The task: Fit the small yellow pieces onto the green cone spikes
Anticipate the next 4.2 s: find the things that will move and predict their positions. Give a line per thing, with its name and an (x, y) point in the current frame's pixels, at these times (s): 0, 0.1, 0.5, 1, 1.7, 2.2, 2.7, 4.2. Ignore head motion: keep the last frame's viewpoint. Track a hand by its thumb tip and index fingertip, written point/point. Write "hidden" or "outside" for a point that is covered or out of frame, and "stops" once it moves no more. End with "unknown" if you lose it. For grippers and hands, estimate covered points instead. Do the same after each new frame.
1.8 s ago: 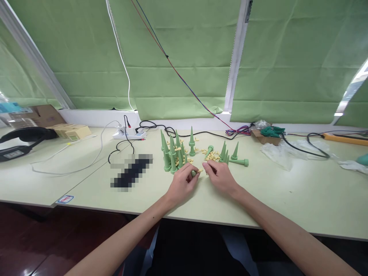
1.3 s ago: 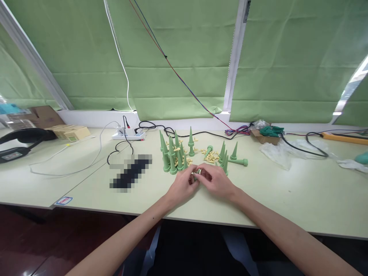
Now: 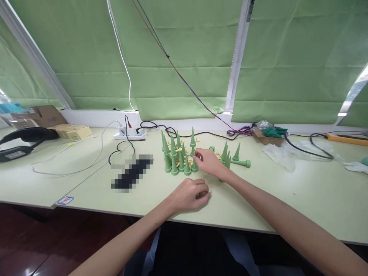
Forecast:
green cone spike: (221, 180) (221, 180) (221, 180) (221, 180) (221, 180) (218, 172) (203, 172) (196, 172)
left hand: (208, 193)/(204, 199) (208, 193)/(204, 199) (207, 194)/(204, 199) (206, 193)/(203, 198) (207, 192)/(204, 197) (207, 191)/(203, 197) (203, 174)/(201, 181) (201, 171)/(195, 181)
right hand: (194, 156)/(197, 161) (194, 156)/(197, 161) (191, 156)/(194, 160) (212, 149)/(212, 150) (226, 153)/(228, 154) (216, 177)/(221, 177) (202, 181)/(209, 181) (212, 173)/(208, 173)

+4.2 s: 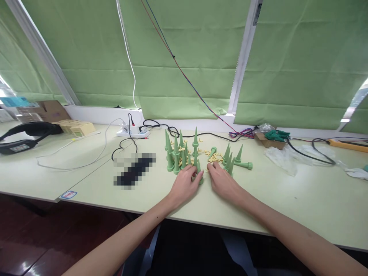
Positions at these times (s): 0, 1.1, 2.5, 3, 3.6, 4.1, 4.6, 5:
small yellow piece: (209, 163) (202, 170) (202, 173) (202, 173) (203, 174) (200, 173) stops
left hand: (202, 171)/(196, 181) (199, 167)/(190, 174) (199, 169)/(195, 174) (200, 171)/(197, 176) (201, 172)/(199, 176) (199, 169)/(195, 174) (201, 173)/(199, 176) (200, 170)/(196, 176)
right hand: (213, 174)/(209, 173) (206, 170)/(203, 173) (204, 173)/(203, 176) (204, 173)/(204, 178) (204, 170)/(206, 182) (203, 170)/(206, 179) (204, 171)/(210, 184) (203, 171)/(205, 177)

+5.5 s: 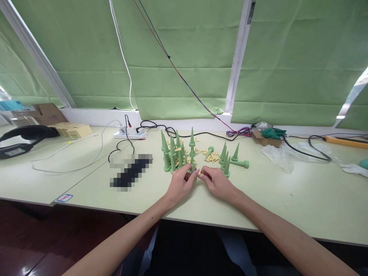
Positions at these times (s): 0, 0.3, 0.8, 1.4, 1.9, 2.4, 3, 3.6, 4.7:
green cone spike: (193, 170) (194, 171) (193, 170) (195, 172) (198, 169) (202, 175) (201, 166) (201, 173) (199, 172)
small yellow piece: (200, 175) (200, 176) (199, 174) (201, 170) (203, 166) (205, 169) (206, 164) (205, 169) (203, 172)
left hand: (198, 171)/(194, 176) (198, 172)/(194, 177) (198, 171)/(193, 177) (200, 175)/(199, 174) (194, 166)/(193, 178) (200, 172)/(196, 180) (198, 170)/(196, 172) (199, 173)/(194, 185) (198, 169)/(197, 183)
right hand: (201, 174)/(206, 180) (200, 175)/(206, 183) (200, 174)/(204, 182) (200, 171)/(206, 181) (205, 166)/(206, 173) (207, 165)/(211, 176) (207, 161)/(212, 173) (206, 167)/(212, 178) (205, 168)/(209, 178)

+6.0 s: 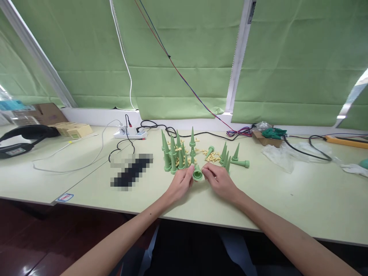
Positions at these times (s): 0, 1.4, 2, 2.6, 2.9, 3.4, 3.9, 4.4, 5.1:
left hand: (193, 166)/(192, 185) (197, 168)/(195, 182) (200, 171)/(192, 186) (202, 178)/(205, 168) (200, 173)/(199, 168) (195, 168)/(191, 186) (203, 177)/(204, 175) (200, 175)/(202, 175) (200, 170)/(192, 185)

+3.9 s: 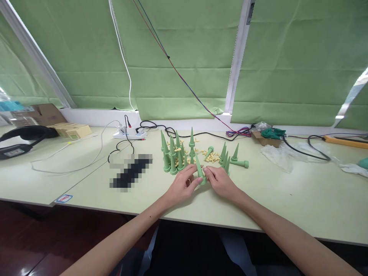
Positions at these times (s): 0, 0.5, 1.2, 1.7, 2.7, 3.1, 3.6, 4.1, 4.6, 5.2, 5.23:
small yellow piece: (204, 169) (203, 173) (202, 171) (205, 174) (205, 172) (205, 171) (203, 171) (201, 174) (200, 177) hidden hidden
left hand: (202, 177)/(203, 176) (200, 175)/(202, 175) (199, 170)/(192, 185) (203, 179)/(203, 171) (195, 169)/(190, 192) (202, 179)/(201, 174) (201, 175)/(201, 174) (199, 170)/(199, 168) stops
right hand: (204, 168)/(211, 180) (204, 167)/(209, 178) (205, 168)/(205, 176) (207, 166)/(210, 179) (204, 169)/(208, 180) (205, 167)/(212, 179) (204, 167)/(210, 179) (198, 174)/(209, 183) (198, 181)/(200, 181) (198, 177)/(204, 185) (198, 177)/(204, 185)

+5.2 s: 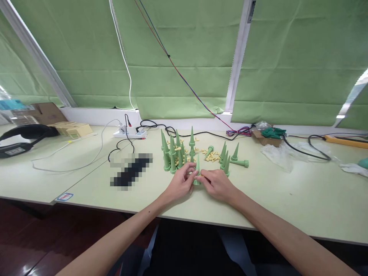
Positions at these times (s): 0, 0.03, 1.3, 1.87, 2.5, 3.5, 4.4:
left hand: (199, 171)/(199, 169) (199, 171)/(198, 169) (197, 168)/(198, 175) (198, 171)/(195, 179) (198, 171)/(195, 179) (197, 169)/(196, 173) (197, 170)/(192, 176)
right hand: (198, 176)/(204, 184) (198, 176)/(204, 184) (197, 181)/(207, 185) (198, 183)/(205, 188) (198, 184)/(204, 189) (203, 170)/(211, 181) (214, 162)/(206, 159)

